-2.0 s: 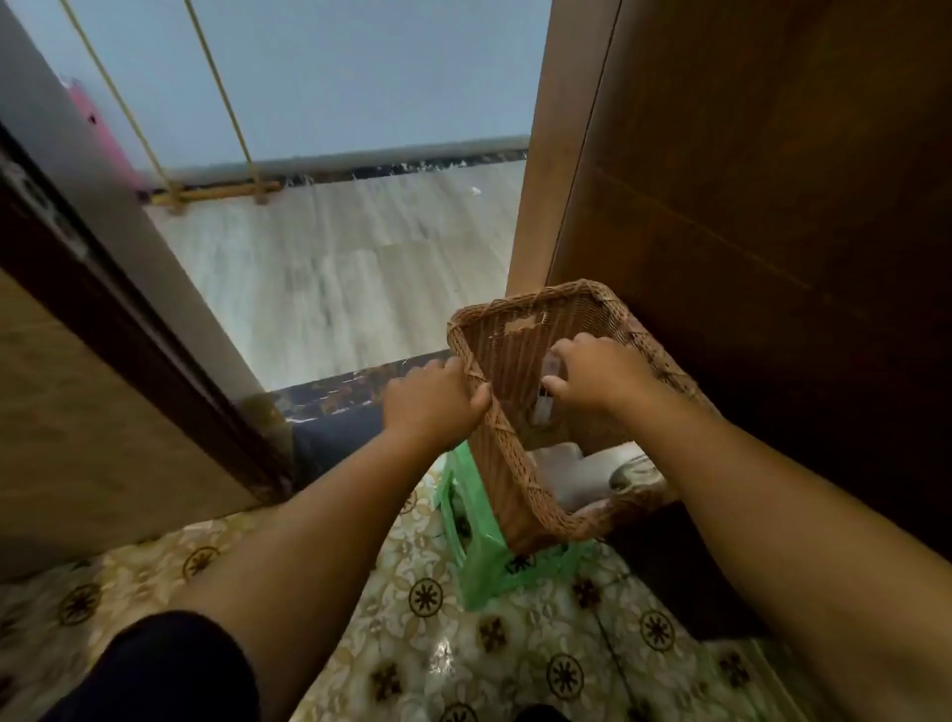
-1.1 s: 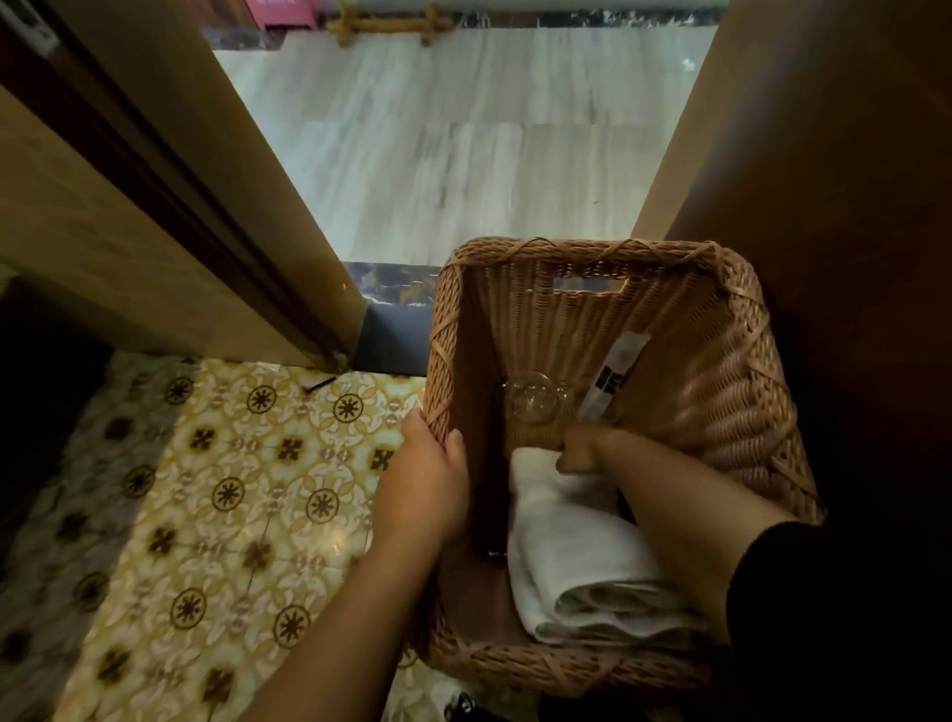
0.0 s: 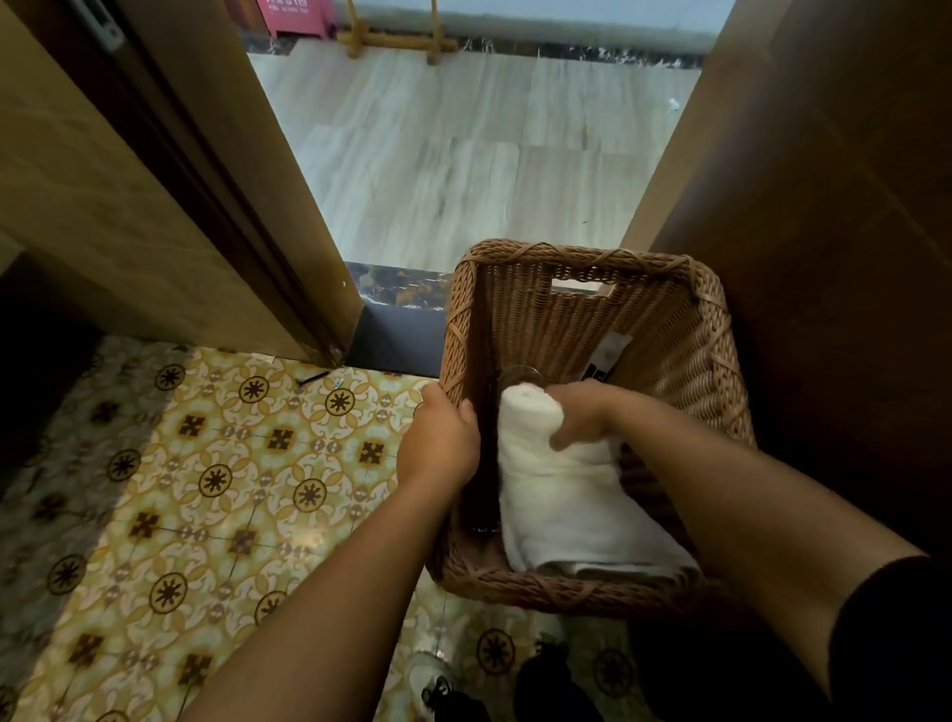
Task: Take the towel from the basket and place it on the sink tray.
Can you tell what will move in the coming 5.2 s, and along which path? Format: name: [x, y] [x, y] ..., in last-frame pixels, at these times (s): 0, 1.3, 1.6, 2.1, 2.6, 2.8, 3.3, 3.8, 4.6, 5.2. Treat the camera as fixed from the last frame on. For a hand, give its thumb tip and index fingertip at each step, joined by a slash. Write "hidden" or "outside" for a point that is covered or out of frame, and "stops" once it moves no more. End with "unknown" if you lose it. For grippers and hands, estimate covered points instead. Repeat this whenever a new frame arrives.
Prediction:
white folded towel: [573, 499] hidden outside outside outside outside outside outside outside outside
left hand: [461, 397]/[442, 394] outside/[275, 398] outside outside outside outside outside outside outside outside

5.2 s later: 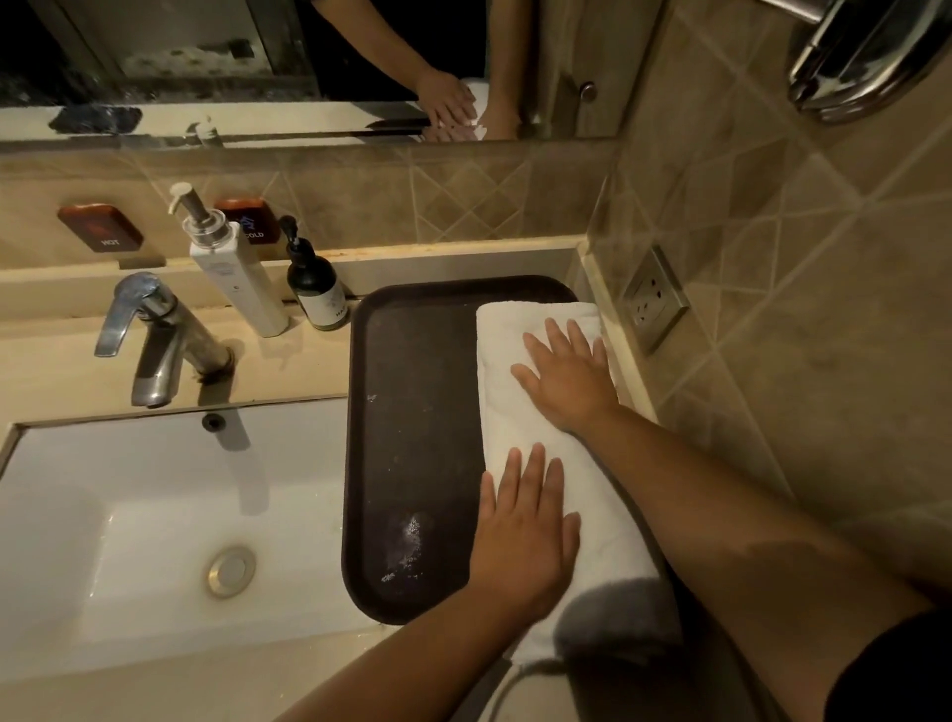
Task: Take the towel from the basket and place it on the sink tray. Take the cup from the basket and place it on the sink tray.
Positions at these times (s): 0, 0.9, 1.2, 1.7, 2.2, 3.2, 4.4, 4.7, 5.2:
white folded towel: [573, 469] [563, 450] stops
left hand: [575, 508]/[557, 453] [429, 436]/[418, 446] [412, 526]/[394, 463] outside unknown
right hand: [514, 367]/[528, 331] [524, 370]/[541, 379] [498, 523]/[532, 478] outside unknown

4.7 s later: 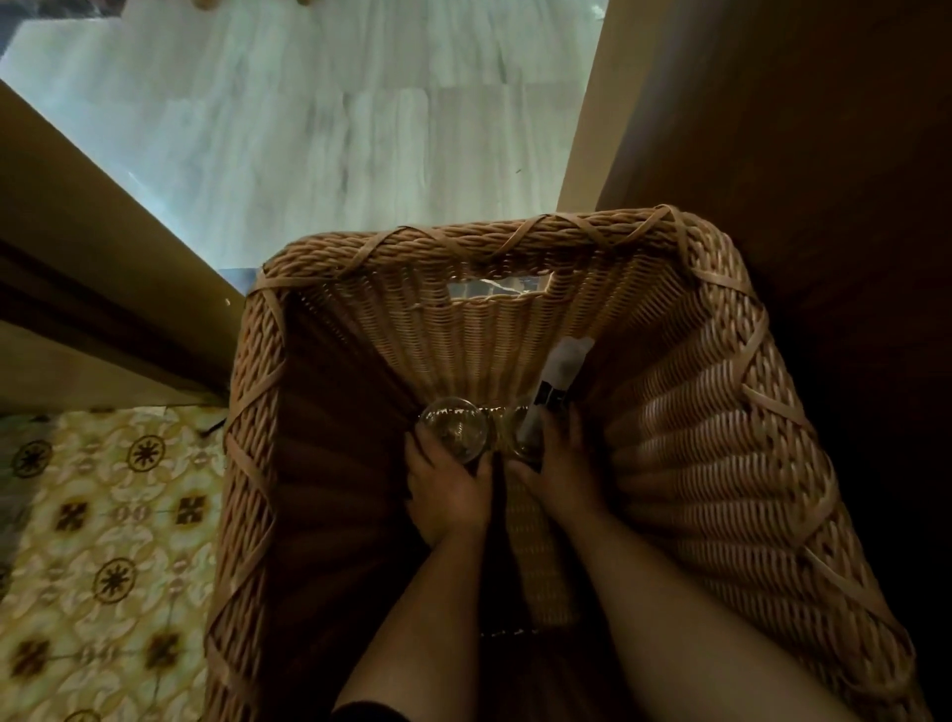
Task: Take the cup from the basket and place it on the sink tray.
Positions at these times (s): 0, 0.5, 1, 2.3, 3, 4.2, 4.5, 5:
clear cup: [454, 432] [454, 426] [457, 466] hidden hidden outside outside outside
clear cup: [535, 433] [535, 427] [606, 486] hidden hidden outside outside outside
white toothbrush packet: [552, 395] [553, 392] [624, 408] hidden hidden outside outside outside
left hand: [491, 451]/[418, 423] [484, 448]/[425, 416] [512, 526]/[409, 425] unknown
right hand: [509, 461]/[544, 399] [512, 456]/[535, 406] [558, 531]/[618, 428] unknown

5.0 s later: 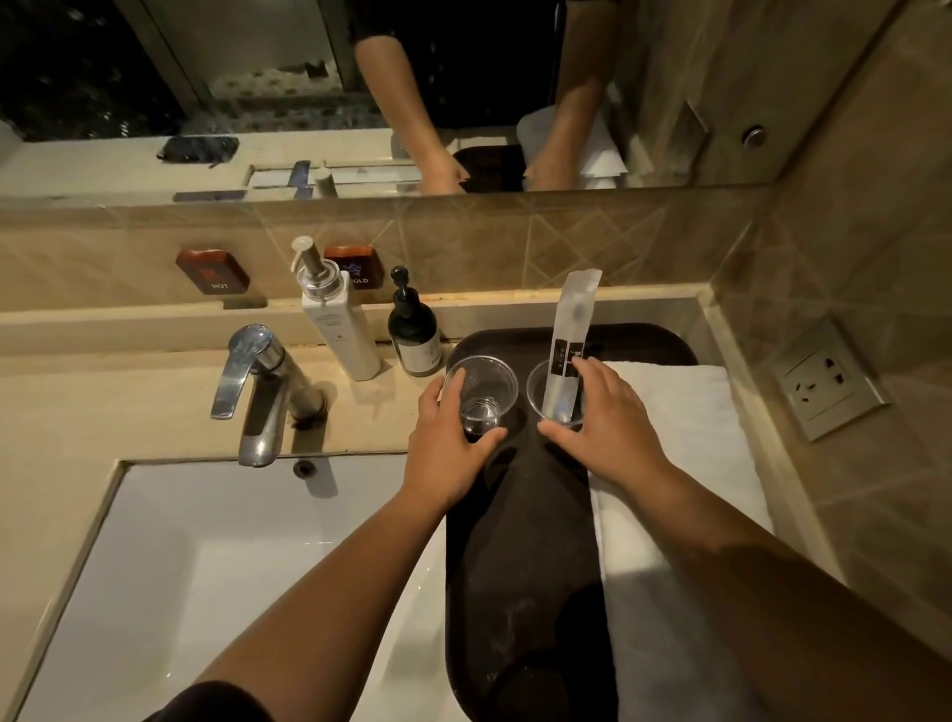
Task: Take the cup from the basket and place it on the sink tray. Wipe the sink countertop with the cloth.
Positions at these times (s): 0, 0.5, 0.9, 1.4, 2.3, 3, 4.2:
white toothbrush packet: [568, 350] [572, 353] [575, 346] [550, 482] [519, 569] [515, 552] [492, 628]
left hand: [503, 425]/[457, 366] [504, 419]/[459, 368] [499, 419]/[459, 373] [528, 526]/[548, 533] [511, 624]/[513, 610] [526, 642]/[525, 583] [189, 697]/[155, 618]
right hand: [535, 417]/[575, 354] [557, 375]/[605, 330] [575, 318]/[572, 320] [535, 430]/[556, 460] [519, 515]/[534, 522] [523, 533]/[515, 496] [284, 664]/[310, 560]

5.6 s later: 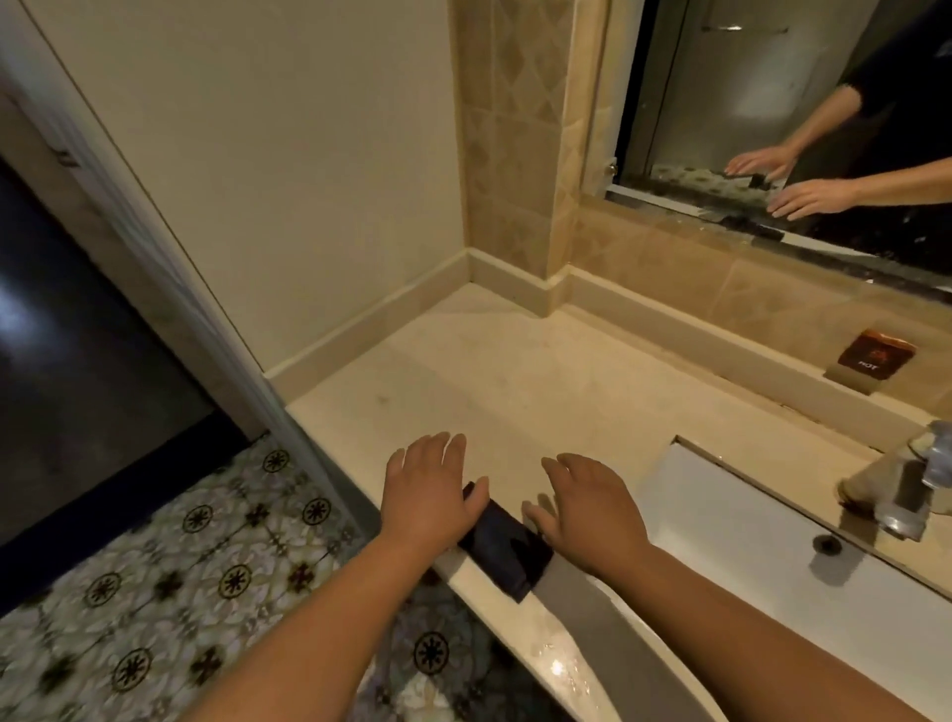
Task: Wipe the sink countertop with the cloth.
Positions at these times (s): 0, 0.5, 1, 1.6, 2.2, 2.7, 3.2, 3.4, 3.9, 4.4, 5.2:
dark folded cloth: [503, 545] [481, 524] [495, 544] [566, 325] [477, 401] [336, 582] [605, 411] [633, 336] [548, 420] [435, 561] [671, 361]
left hand: [480, 472]/[455, 429] [397, 411]/[392, 386] [393, 395]/[370, 380] [377, 387]/[357, 371] stops
right hand: [530, 500]/[545, 455] [447, 494]/[478, 461] [457, 548]/[463, 516] [556, 314]/[556, 316] [452, 400]/[453, 382] [339, 534]/[329, 525] [596, 380]/[585, 377] [616, 335]/[618, 338] [519, 420]/[520, 403] [401, 537]/[397, 515] [651, 362]/[653, 360]

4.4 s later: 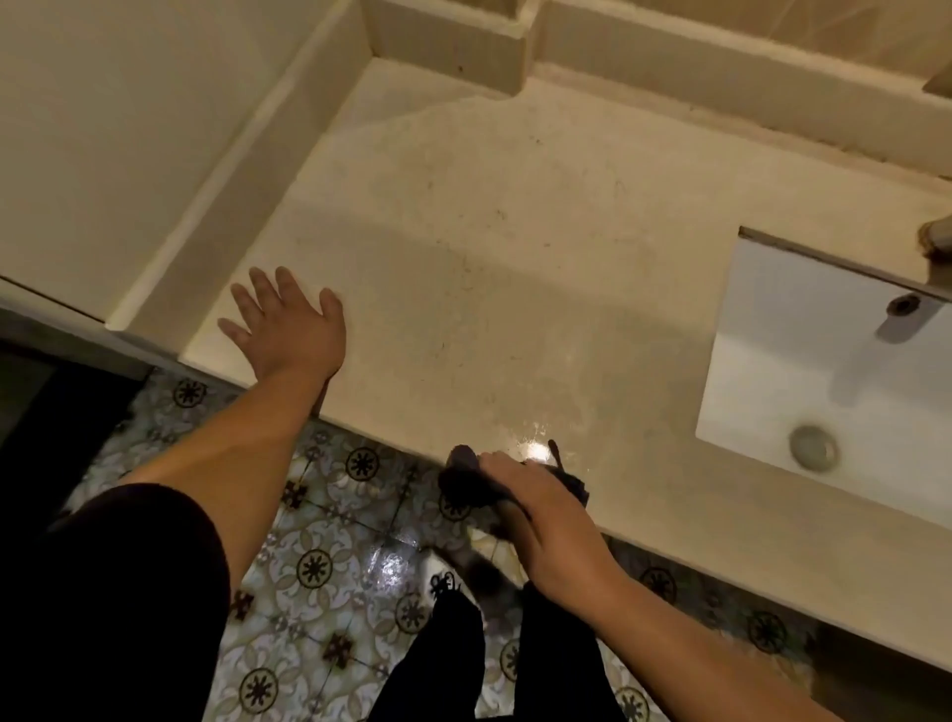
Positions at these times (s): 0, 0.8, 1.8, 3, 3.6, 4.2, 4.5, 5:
dark folded cloth: [509, 482] [738, 118] [576, 522] [665, 177] [522, 454] [519, 476] [550, 428] [598, 375]
left hand: [323, 295]/[274, 274] [321, 298]/[272, 280] [326, 299]/[276, 278] [327, 298]/[279, 277] [324, 298]/[278, 279] [401, 325]/[403, 300] [545, 391]/[555, 359] [522, 337]/[547, 317]
right hand: [490, 501]/[467, 470] [741, 128]/[729, 125] [557, 553]/[537, 504] [642, 187]/[642, 177] [497, 492]/[477, 446] [528, 426]/[497, 394] [562, 394]/[591, 374] [662, 382]/[644, 371]

